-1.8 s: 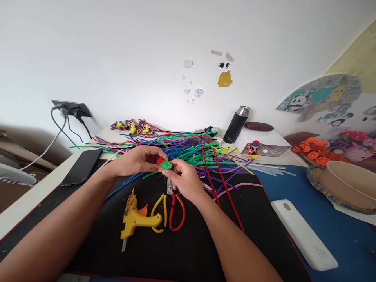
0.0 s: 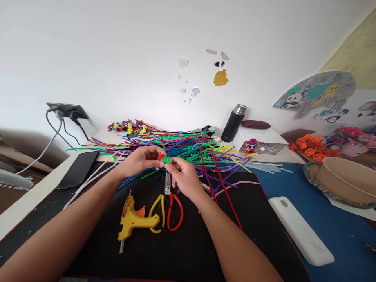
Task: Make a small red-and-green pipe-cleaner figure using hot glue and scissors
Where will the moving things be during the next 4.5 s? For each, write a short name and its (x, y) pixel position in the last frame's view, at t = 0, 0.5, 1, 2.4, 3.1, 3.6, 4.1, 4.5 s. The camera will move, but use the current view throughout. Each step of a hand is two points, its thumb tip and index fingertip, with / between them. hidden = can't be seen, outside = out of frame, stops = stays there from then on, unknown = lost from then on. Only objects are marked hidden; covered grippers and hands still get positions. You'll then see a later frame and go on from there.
small red-and-green pipe-cleaner figure: (165, 159) (164, 160) (165, 160) (169, 151) (166, 152) (171, 156) stops
left hand: (166, 165)/(164, 159) (167, 166)/(165, 159) (166, 166)/(164, 159) (172, 153)/(174, 145) (171, 153)/(172, 141) (174, 157)/(179, 149) stops
right hand: (163, 164)/(165, 163) (167, 159)/(165, 165) (166, 160)/(163, 164) (171, 154)/(171, 167) (177, 150)/(174, 158) (173, 154)/(174, 156) stops

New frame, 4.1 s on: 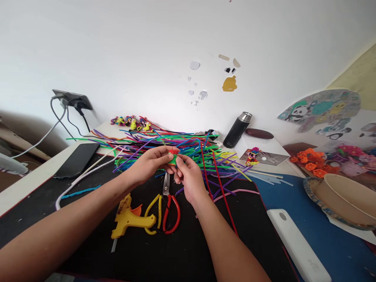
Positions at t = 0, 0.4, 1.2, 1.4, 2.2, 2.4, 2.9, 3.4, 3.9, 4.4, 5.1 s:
small red-and-green pipe-cleaner figure: (173, 157) (174, 157) (173, 157) (173, 157) (172, 152) (172, 152) (173, 156) (172, 156) (171, 158) (152, 179) (152, 184)
left hand: (177, 155)/(179, 153) (177, 156)/(181, 152) (173, 155)/(181, 149) (172, 154)/(181, 149) (174, 150)/(174, 147) (175, 151)/(172, 147) (162, 141)/(160, 142) (163, 142)/(161, 142) (161, 141)/(154, 146) (146, 125)/(131, 141) (150, 127)/(136, 143)
right hand: (176, 155)/(175, 158) (176, 155)/(176, 158) (176, 155)/(176, 158) (177, 155)/(177, 158) (180, 152)/(177, 160) (179, 152)/(177, 162) (175, 155)/(175, 165) (172, 156)/(174, 165) (171, 157)/(172, 165) (152, 182)/(154, 180) (158, 177)/(158, 174)

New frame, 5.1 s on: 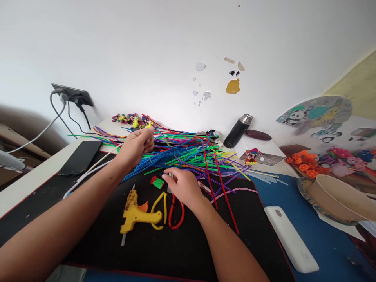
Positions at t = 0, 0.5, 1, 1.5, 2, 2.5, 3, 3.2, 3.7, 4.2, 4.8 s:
long red pipe cleaner: (225, 193) (225, 193) (225, 192) (224, 192) (224, 191) (220, 184) (175, 193) (153, 168) (120, 150) (116, 144) (100, 128)
yellow hot glue gun: (136, 215) (136, 215) (136, 215) (136, 215) (136, 215) (136, 215) (136, 215) (136, 215) (131, 215) (131, 216) (141, 194)
left hand: (158, 127)/(144, 143) (164, 141)/(163, 139) (173, 148)/(172, 145) (169, 144)/(169, 146) (166, 143)/(167, 144) (169, 145)/(170, 147) (180, 158)/(174, 167) (162, 136)/(160, 146) (141, 118)/(140, 126) (139, 117)/(140, 127) (125, 105)/(128, 119)
right hand: (163, 175)/(162, 173) (200, 149)/(199, 163) (223, 145)/(215, 156) (215, 152)/(213, 157) (216, 168)/(218, 172) (215, 160)/(219, 172) (168, 174)/(173, 185) (163, 177)/(164, 189) (121, 229)/(137, 205) (129, 232)/(140, 212) (134, 209)/(140, 197)

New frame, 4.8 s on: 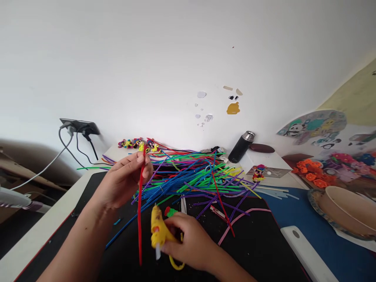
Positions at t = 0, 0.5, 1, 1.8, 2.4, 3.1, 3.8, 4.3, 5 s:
long red pipe cleaner: (140, 204) (148, 211) (166, 215) (169, 215) stops
yellow hot glue gun: (160, 231) (197, 182) (206, 185) (205, 188) (205, 187) (205, 188) (203, 188) (206, 188) (203, 189)
left hand: (147, 157)/(147, 165) (165, 163)/(165, 170) (181, 174)/(178, 181) (185, 177)/(180, 185) (186, 177)/(182, 185) (187, 177)/(181, 186) (186, 177)/(180, 185) (187, 178)/(180, 186) (185, 175)/(180, 183)
right hand: (156, 251)/(159, 235) (202, 178)/(186, 181) (209, 180)/(195, 190) (206, 183)/(195, 199) (207, 183)/(196, 199) (207, 184)/(196, 200) (204, 185)/(195, 202) (207, 184)/(197, 200) (203, 186)/(194, 203)

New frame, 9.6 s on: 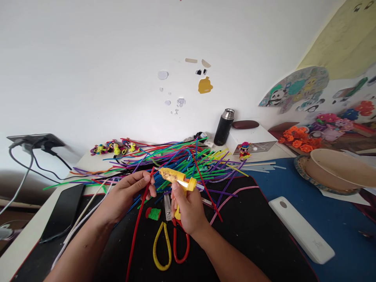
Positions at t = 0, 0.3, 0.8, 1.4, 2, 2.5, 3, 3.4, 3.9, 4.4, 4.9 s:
small red-and-green pipe-cleaner figure: (153, 213) (153, 213) (153, 213) (153, 213) (153, 213) (153, 213) (153, 213) (153, 213) (155, 212) (157, 191) (141, 170)
long red pipe cleaner: (137, 223) (138, 223) (131, 223) (64, 223) (123, 241) (141, 240) (149, 240) (166, 223) (180, 225) (183, 228) (175, 224)
yellow hot glue gun: (178, 183) (178, 182) (176, 183) (131, 247) (120, 275) stops
left hand: (154, 176)/(152, 187) (154, 176)/(152, 188) (144, 174)/(143, 184) (64, 167)/(62, 185) (128, 187)/(133, 190) (156, 187)/(155, 191) (157, 187)/(154, 192) (154, 182)/(159, 176) (150, 218)/(155, 208) (161, 197)/(156, 193) (142, 173)/(148, 160)
right hand: (173, 180)/(173, 203) (173, 180)/(172, 200) (169, 179)/(169, 197) (122, 265)/(138, 250) (133, 229)/(133, 231) (144, 212)/(150, 206) (146, 210)/(150, 210) (161, 194)/(158, 197) (170, 187)/(162, 193) (167, 187)/(159, 196) (159, 196)/(161, 209)

